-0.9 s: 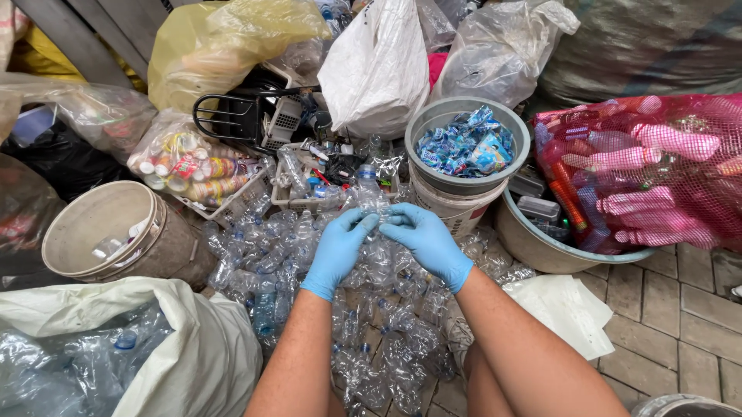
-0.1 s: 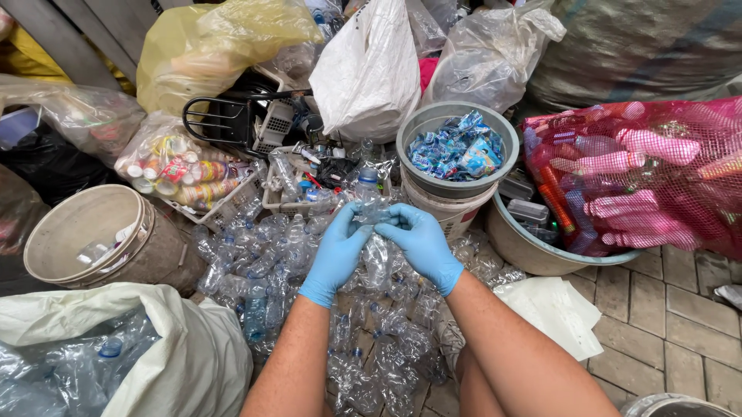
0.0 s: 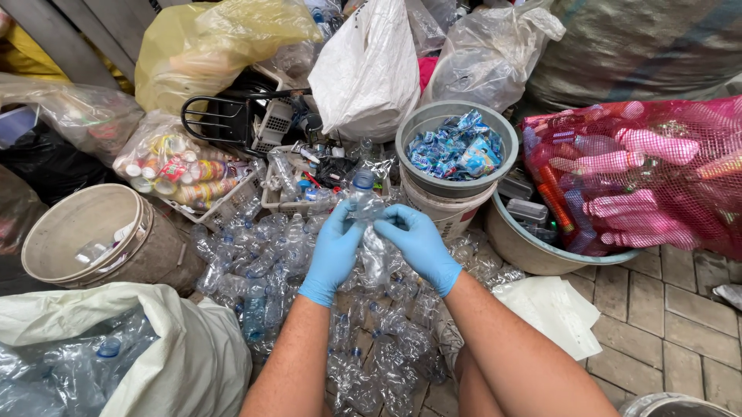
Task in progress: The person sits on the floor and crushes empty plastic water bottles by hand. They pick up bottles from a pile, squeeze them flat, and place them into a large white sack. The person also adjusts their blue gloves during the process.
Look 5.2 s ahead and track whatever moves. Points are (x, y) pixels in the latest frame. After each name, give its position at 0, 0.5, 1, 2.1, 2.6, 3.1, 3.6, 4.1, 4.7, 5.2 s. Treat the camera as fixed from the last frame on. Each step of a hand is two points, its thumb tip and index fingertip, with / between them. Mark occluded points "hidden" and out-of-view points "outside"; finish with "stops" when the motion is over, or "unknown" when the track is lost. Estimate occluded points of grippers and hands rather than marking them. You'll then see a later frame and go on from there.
clear plastic bottle with blue neck ring: (369, 218) (366, 235) (361, 235) (356, 224) (360, 222) (365, 212) (377, 221) (394, 226) (391, 222) (375, 232)
left hand: (365, 223)/(370, 200) (348, 225)/(369, 216) (343, 224)/(362, 216) (337, 212)/(336, 211) (339, 214)/(340, 216) (346, 206)/(343, 196) (395, 226)/(369, 200) (408, 231)/(388, 212) (403, 229)/(386, 204) (417, 238)/(370, 199)
right hand: (373, 222)/(375, 217) (389, 201)/(349, 226) (373, 228)/(366, 239) (368, 240)/(358, 209) (373, 233)/(366, 203) (372, 231)/(376, 202) (399, 187)/(378, 196) (419, 198)/(408, 199) (399, 190)/(381, 195) (374, 200)/(367, 225)

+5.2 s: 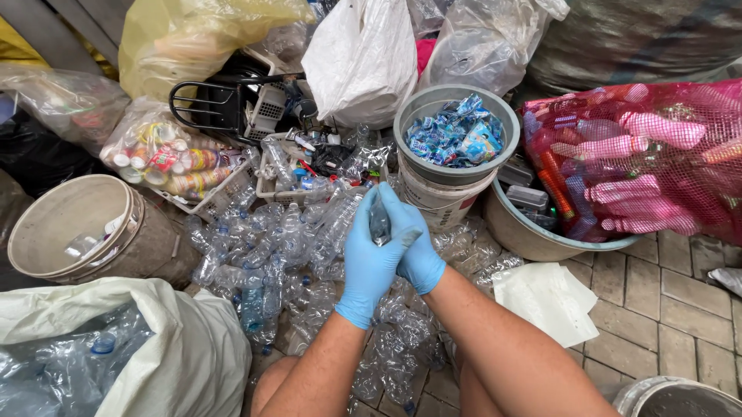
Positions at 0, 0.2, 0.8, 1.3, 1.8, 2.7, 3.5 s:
clear plastic bottle with blue neck ring: (379, 221) (376, 224) (389, 215) (377, 221) (383, 228) (379, 203) (380, 206)
left hand: (424, 228)/(374, 187) (399, 217)/(392, 214) (380, 213)/(389, 210) (367, 202)/(385, 209) (385, 206)/(396, 205) (373, 197)/(369, 192) (379, 199)/(363, 197)
right hand: (377, 188)/(370, 214) (374, 195)/(373, 215) (402, 193)/(393, 227) (386, 207)/(382, 224) (385, 209)/(381, 226) (384, 202)/(375, 208) (384, 196)/(383, 194)

